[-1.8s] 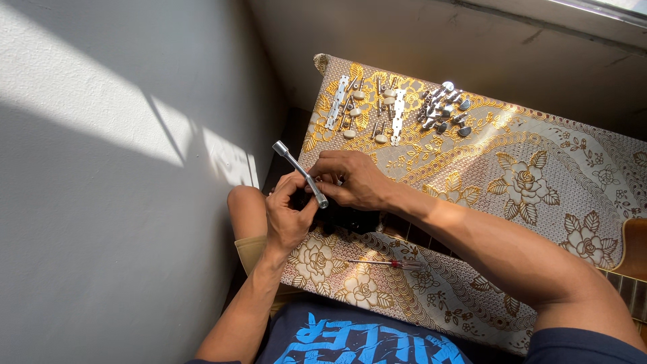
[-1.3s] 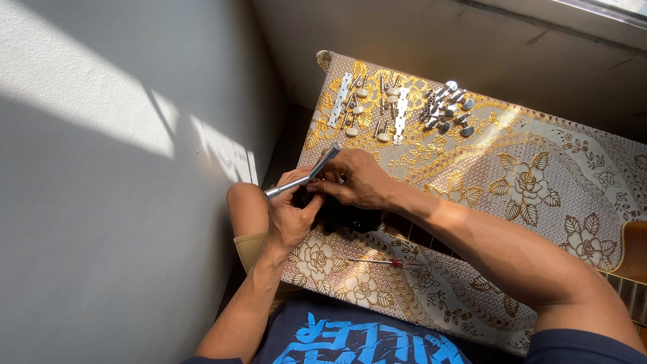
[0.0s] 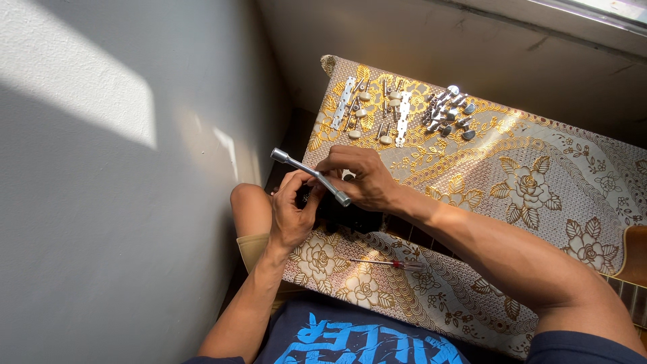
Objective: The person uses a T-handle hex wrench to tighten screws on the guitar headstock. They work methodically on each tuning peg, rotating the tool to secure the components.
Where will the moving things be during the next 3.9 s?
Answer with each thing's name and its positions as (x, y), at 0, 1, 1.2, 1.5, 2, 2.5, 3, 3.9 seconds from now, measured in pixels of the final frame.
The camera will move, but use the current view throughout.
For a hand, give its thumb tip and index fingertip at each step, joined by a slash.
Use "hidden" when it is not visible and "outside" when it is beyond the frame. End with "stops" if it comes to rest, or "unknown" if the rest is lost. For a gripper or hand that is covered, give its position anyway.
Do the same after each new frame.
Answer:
chrome Y-shaped socket wrench: (317, 176) (322, 148) (321, 155) (323, 167) (323, 174) (323, 178) (317, 179) (316, 176)
left hand: (322, 184)/(321, 179) (299, 179)/(291, 158) (309, 177)/(313, 165) (318, 181)/(323, 171) (321, 184)/(324, 183) (315, 183)/(322, 184) (327, 185)/(323, 184) (323, 186)/(320, 185)
right hand: (317, 179)/(319, 177) (326, 148)/(322, 139) (327, 157)/(329, 158) (325, 166)/(329, 174) (324, 172)/(329, 182) (329, 175)/(333, 187) (322, 182)/(321, 188) (315, 187)/(322, 180)

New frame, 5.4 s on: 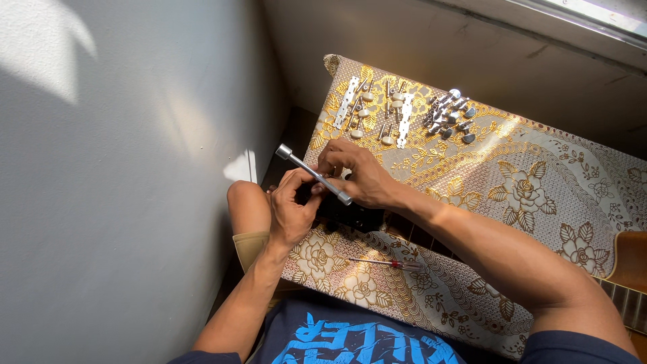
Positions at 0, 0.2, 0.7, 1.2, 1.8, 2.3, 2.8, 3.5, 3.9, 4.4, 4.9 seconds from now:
right hand: (314, 186)/(321, 181) (317, 180)/(318, 178) (317, 185)/(319, 183) (317, 182)/(323, 182) (318, 182)/(314, 181) (316, 182)/(317, 176) (313, 182)/(313, 170) (320, 182)/(316, 181) (320, 185)/(320, 184) (317, 189)/(321, 183) (318, 184)/(303, 178)

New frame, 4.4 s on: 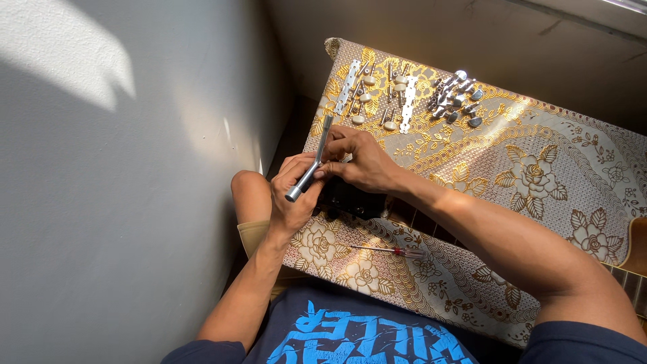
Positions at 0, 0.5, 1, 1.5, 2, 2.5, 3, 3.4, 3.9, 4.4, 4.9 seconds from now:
left hand: (327, 172)/(324, 172) (325, 172)/(320, 173) (325, 173)/(319, 176) (320, 170)/(320, 171) (322, 176)/(319, 171) (320, 174)/(317, 171) (321, 171)/(325, 171) (325, 169)/(328, 172) (316, 178)/(314, 175) (318, 175)/(316, 173) (315, 171)/(318, 173)
right hand: (315, 174)/(319, 168) (315, 168)/(299, 163) (313, 159)/(314, 169) (315, 158)/(315, 167) (321, 162)/(313, 171) (329, 162)/(301, 173) (327, 158)/(305, 169) (309, 170)/(322, 170) (318, 164)/(311, 169) (336, 160)/(314, 170) (328, 161)/(301, 166)

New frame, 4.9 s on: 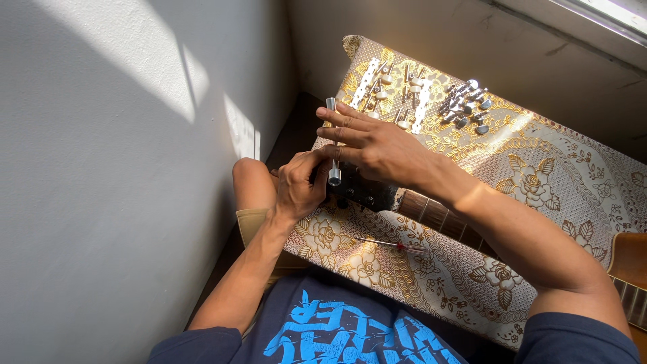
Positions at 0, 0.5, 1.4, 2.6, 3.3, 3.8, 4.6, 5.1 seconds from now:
left hand: (330, 158)/(333, 161) (337, 161)/(334, 165) (345, 158)/(346, 158) (341, 161)/(343, 164) (339, 162)/(343, 167) (341, 162)/(340, 167) (339, 162)/(343, 161) (338, 163)/(338, 166)
right hand: (346, 148)/(320, 151) (337, 158)/(338, 156) (339, 159)/(336, 155) (342, 151)/(323, 151) (341, 159)/(328, 153) (341, 155)/(330, 157) (349, 145)/(329, 154) (349, 152)/(331, 153)

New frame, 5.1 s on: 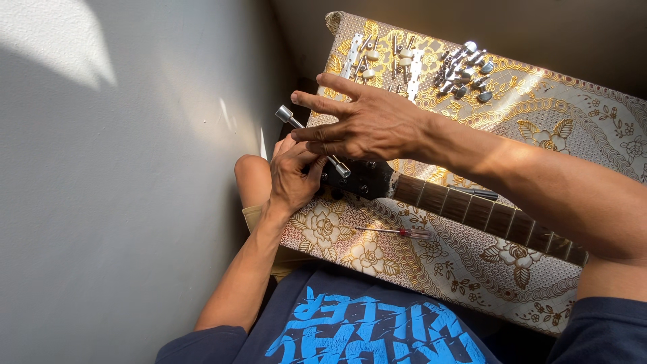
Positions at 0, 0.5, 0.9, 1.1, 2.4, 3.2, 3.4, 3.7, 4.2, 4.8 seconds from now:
right hand: (332, 142)/(313, 146) (323, 142)/(314, 143) (320, 139)/(314, 140) (318, 139)/(314, 139) (330, 145)/(317, 143) (333, 141)/(335, 143) (328, 146)/(335, 147) (327, 143)/(331, 145) (326, 146)/(332, 145) (325, 152)/(315, 150)

